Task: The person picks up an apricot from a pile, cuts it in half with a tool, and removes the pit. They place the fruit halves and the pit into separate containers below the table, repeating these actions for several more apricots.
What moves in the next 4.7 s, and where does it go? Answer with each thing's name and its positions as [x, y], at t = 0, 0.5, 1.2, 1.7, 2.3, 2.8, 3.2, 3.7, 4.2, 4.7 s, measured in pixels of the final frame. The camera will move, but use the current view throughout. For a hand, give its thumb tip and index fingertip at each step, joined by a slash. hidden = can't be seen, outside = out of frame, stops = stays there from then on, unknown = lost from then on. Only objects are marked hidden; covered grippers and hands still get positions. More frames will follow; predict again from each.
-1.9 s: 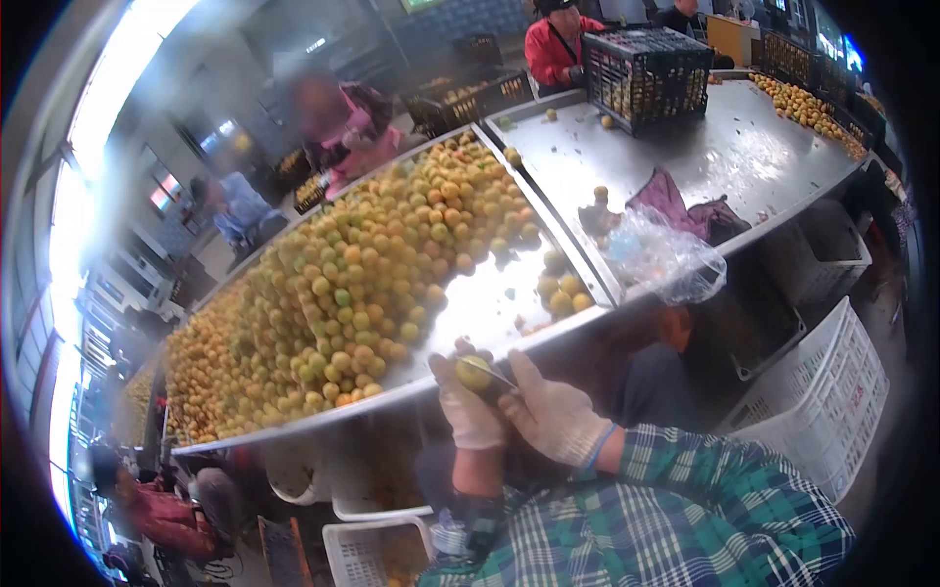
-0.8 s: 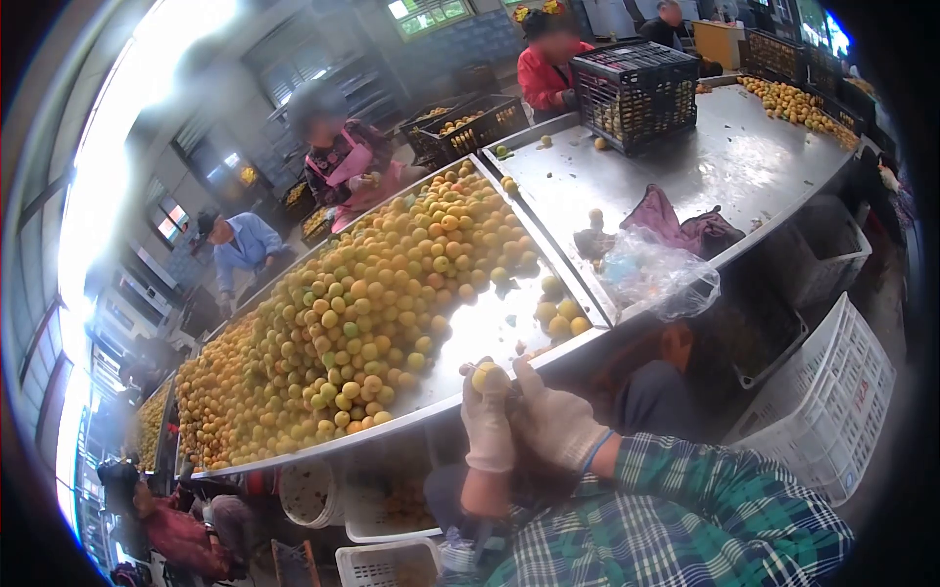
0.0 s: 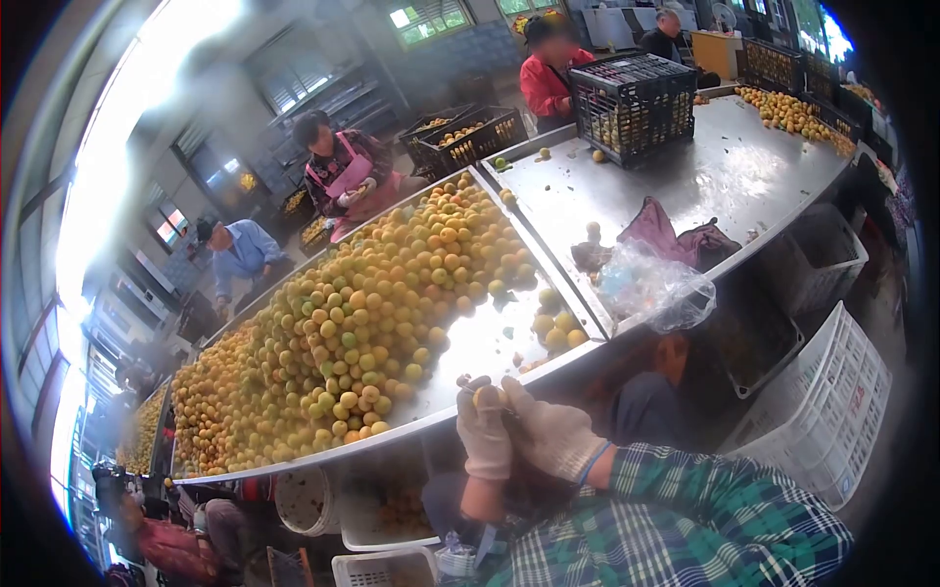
red-handled pitting knife: hidden hidden [523, 420] hidden hidden hidden hidden hidden [558, 398] [544, 399]
yellow-orange apricot: [489, 398] [504, 401] [501, 400] [525, 404] [527, 418] [532, 417] [531, 427] [530, 441] [497, 426] [497, 414]
left hand: [484, 388]/[487, 382] [523, 389]/[510, 390] [504, 395]/[502, 382] [548, 397]/[528, 398] [553, 416]/[536, 409] [555, 419]/[535, 402] [553, 425]/[535, 413] [552, 450]/[528, 416] [519, 432]/[492, 405] [557, 433]/[534, 404]
right hand: [511, 427]/[512, 379] [524, 429]/[527, 378] [529, 437]/[525, 387] [537, 421]/[547, 400] [537, 440]/[531, 425] [531, 433]/[538, 407] [534, 446]/[534, 427] [537, 452]/[534, 436] [543, 431]/[543, 404] [523, 426]/[516, 433]

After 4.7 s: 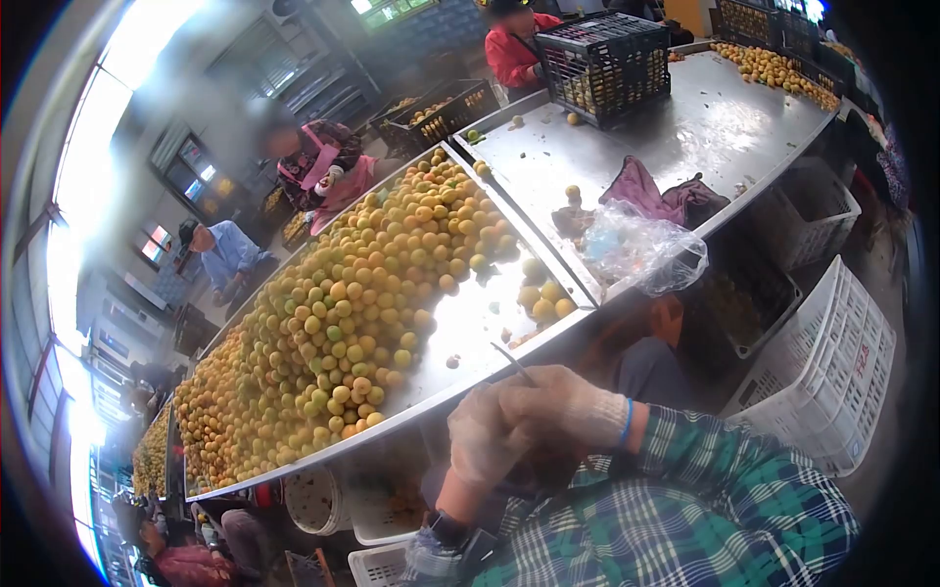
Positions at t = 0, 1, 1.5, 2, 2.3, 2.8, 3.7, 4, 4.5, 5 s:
red-handled pitting knife: [529, 382] [532, 368] [514, 366] [505, 365] [500, 364] [487, 253] [503, 248] [490, 249] [489, 265] [503, 262]
yellow-orange apricot: [484, 398] [479, 370] [469, 376] [459, 379] [449, 371] [450, 336] [497, 338] stops
left hand: [546, 417]/[519, 386] [419, 368]/[449, 337] [438, 369]/[452, 343] [422, 375]/[451, 354] [410, 355]/[443, 344] [419, 314]/[456, 317] [467, 312]/[507, 329] [476, 316]/[503, 339] [478, 322]/[508, 346] [465, 323]/[508, 332]
right hand: [508, 412]/[502, 419] [514, 347]/[498, 353] [491, 369]/[483, 367] [463, 392]/[471, 353] [481, 306]/[480, 301] [479, 233]/[480, 246] [489, 235]/[475, 251] [476, 242]/[467, 261] [493, 241]/[479, 262] [502, 237]/[488, 257]

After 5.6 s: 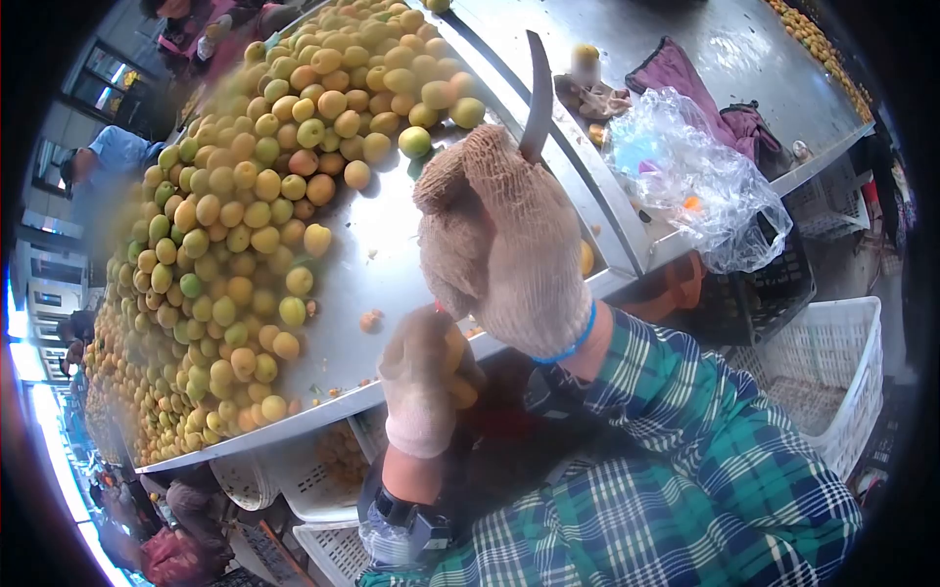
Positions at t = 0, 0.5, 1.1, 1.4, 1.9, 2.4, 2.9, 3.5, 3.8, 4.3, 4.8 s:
red-handled pitting knife: [510, 183] [476, 201] [468, 227] [418, 286] [485, 235] [502, 219] [415, 301] [455, 235] [527, 206] [551, 175] [556, 188]
yellow-orange apricot: [457, 367] [474, 376] [476, 396] [472, 408] [451, 354] [442, 353] [422, 365] [342, 360] [309, 361] [290, 393] [275, 421]
left hand: [419, 315]/[451, 325] [467, 342]/[460, 335] [450, 342]/[476, 348] [461, 347]/[472, 327] [402, 300]/[456, 309] [371, 305]/[447, 312] [339, 309]/[425, 299] [286, 320]/[339, 314] [272, 336]/[289, 315] [366, 312]/[360, 311] [247, 392]/[261, 375]
right hand: [482, 132]/[438, 196] [417, 199]/[406, 255] [418, 227]/[409, 297] [428, 228]/[405, 313] [457, 175]/[449, 218] [487, 150]/[463, 191] [403, 329]/[399, 321] [424, 259]/[431, 270] [488, 179]/[472, 186] [507, 134]/[499, 147] [531, 118]/[522, 128]

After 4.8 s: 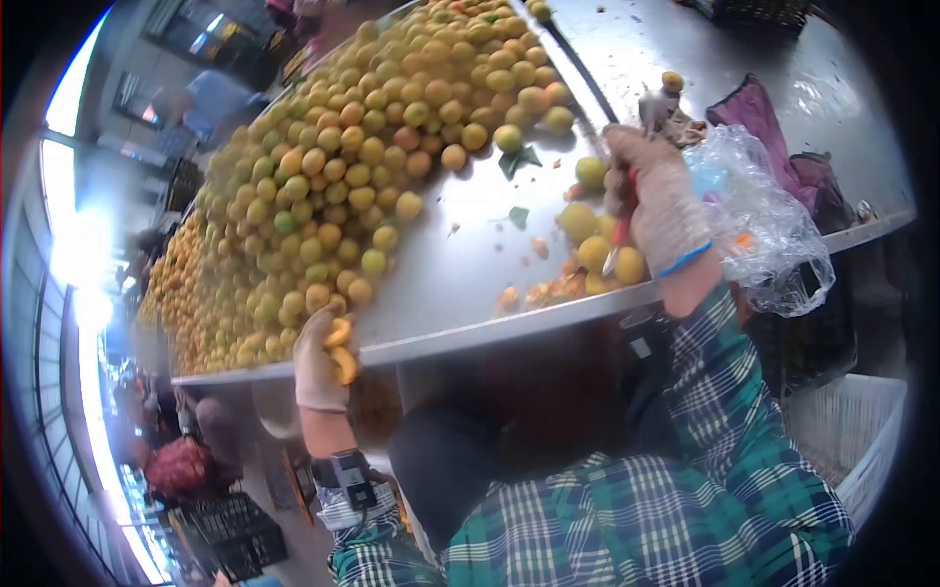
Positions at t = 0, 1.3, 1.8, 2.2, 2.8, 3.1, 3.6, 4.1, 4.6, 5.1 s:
red-handled pitting knife: [626, 194] [608, 189] [574, 153] [548, 145] [489, 248] [471, 248] [468, 275] [462, 284] [465, 293] [456, 269]
yellow apricot: [408, 207] [408, 207] [411, 202] [428, 194] [467, 266] [452, 268] [451, 287] [420, 280] [424, 275] [423, 260]
left hand: [324, 316]/[339, 306] [347, 277]/[343, 267] [421, 211]/[395, 196] [435, 201]/[427, 181] [440, 263]/[474, 238] [414, 249]/[458, 248] [421, 260]/[449, 265] [386, 256]/[427, 255] [378, 254]/[431, 250] [421, 261]/[426, 239]
right hand: [613, 134]/[605, 141] [593, 139]/[583, 150] [569, 141]/[550, 147] [539, 156]/[523, 148] [497, 279]/[496, 216] [475, 281]/[476, 218] [471, 302]/[477, 248] [453, 311]/[469, 270] [464, 311]/[481, 258] [446, 289]/[465, 250]

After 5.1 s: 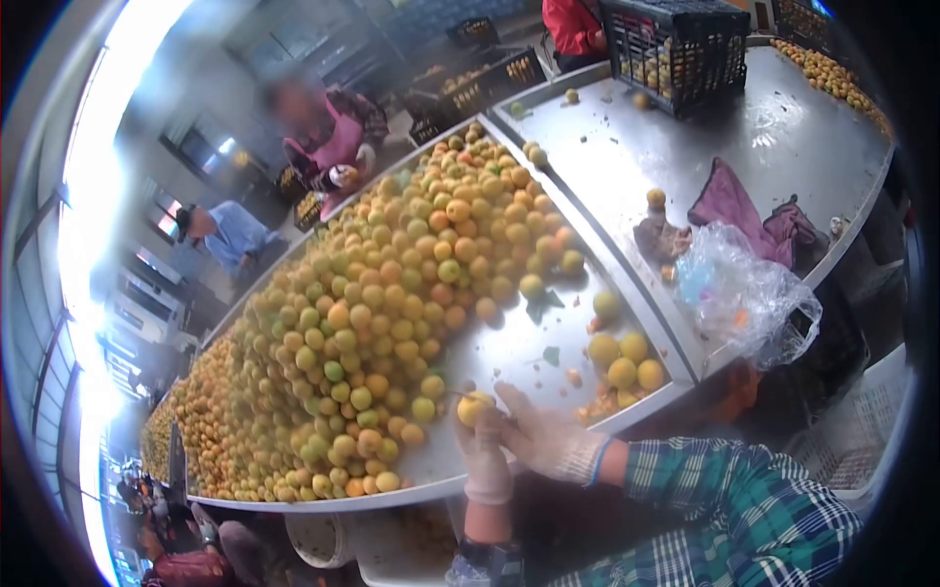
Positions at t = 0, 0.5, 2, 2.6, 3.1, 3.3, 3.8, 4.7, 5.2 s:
red-handled pitting knife: [502, 412] [502, 419] hidden hidden [529, 426] [537, 415] [550, 385] [576, 395] [590, 370]
yellow apricot: [476, 409] [473, 409] [510, 421] [522, 420] [524, 421] [503, 414] [497, 412] [485, 407] [506, 402]
left hand: [476, 411]/[474, 391] [464, 407]/[476, 390] [530, 409]/[515, 410] [544, 410]/[521, 407] [544, 417]/[521, 404] [528, 406]/[503, 400] [568, 425]/[543, 405] [452, 403]/[482, 373] [519, 402]/[503, 378]
right hand: [498, 430]/[507, 395] [504, 439]/[512, 394] [525, 441]/[529, 417] [546, 435]/[542, 421] [537, 440]/[527, 432] [545, 432]/[541, 418] [528, 418]/[527, 411] [548, 373]/[545, 388] [529, 407]/[527, 396]

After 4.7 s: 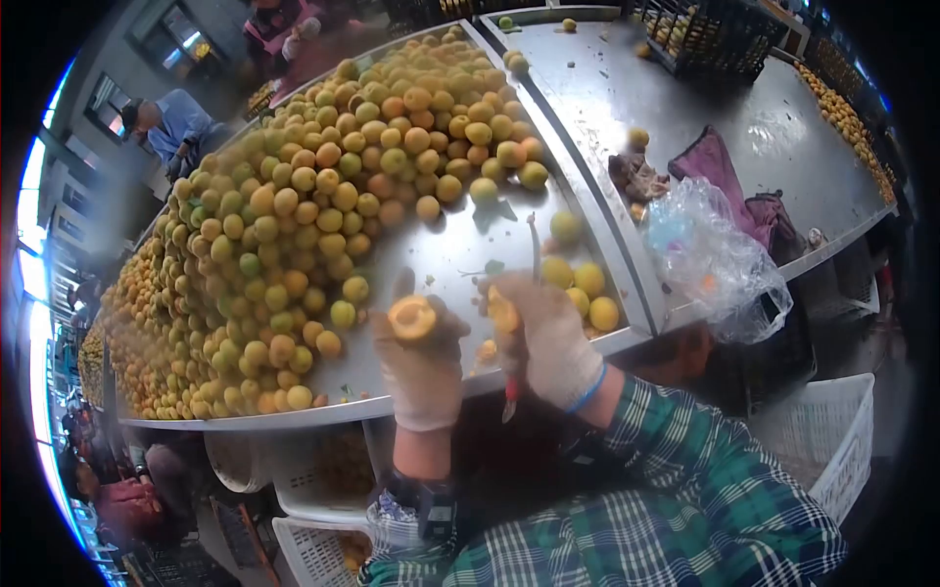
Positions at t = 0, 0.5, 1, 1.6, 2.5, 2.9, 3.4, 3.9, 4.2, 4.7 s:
red-handled pitting knife: [526, 320] [550, 292] [578, 259] [628, 242] [582, 263] [558, 292] [469, 362] [497, 336] [534, 303] [586, 255]
yellow apricot: [414, 318] [440, 315] [450, 343] [520, 362] [518, 385] [498, 371] [457, 355] [418, 338] [400, 344] [268, 438]
left hand: [375, 309]/[415, 277] [455, 318]/[438, 286] [411, 309]/[466, 310] [491, 316]/[520, 335] [520, 361]/[517, 337] [476, 322]/[506, 343] [405, 307]/[448, 308] [389, 308]/[429, 317] [369, 308]/[396, 309] [236, 427]/[255, 427]
right hand: [496, 287]/[489, 304] [468, 325]/[467, 312] [589, 208]/[539, 227] [623, 207]/[577, 228] [597, 208]/[567, 235] [593, 204]/[581, 228] [473, 362]/[450, 337] [484, 344]/[488, 325] [514, 288]/[515, 263] [587, 212]/[577, 225]

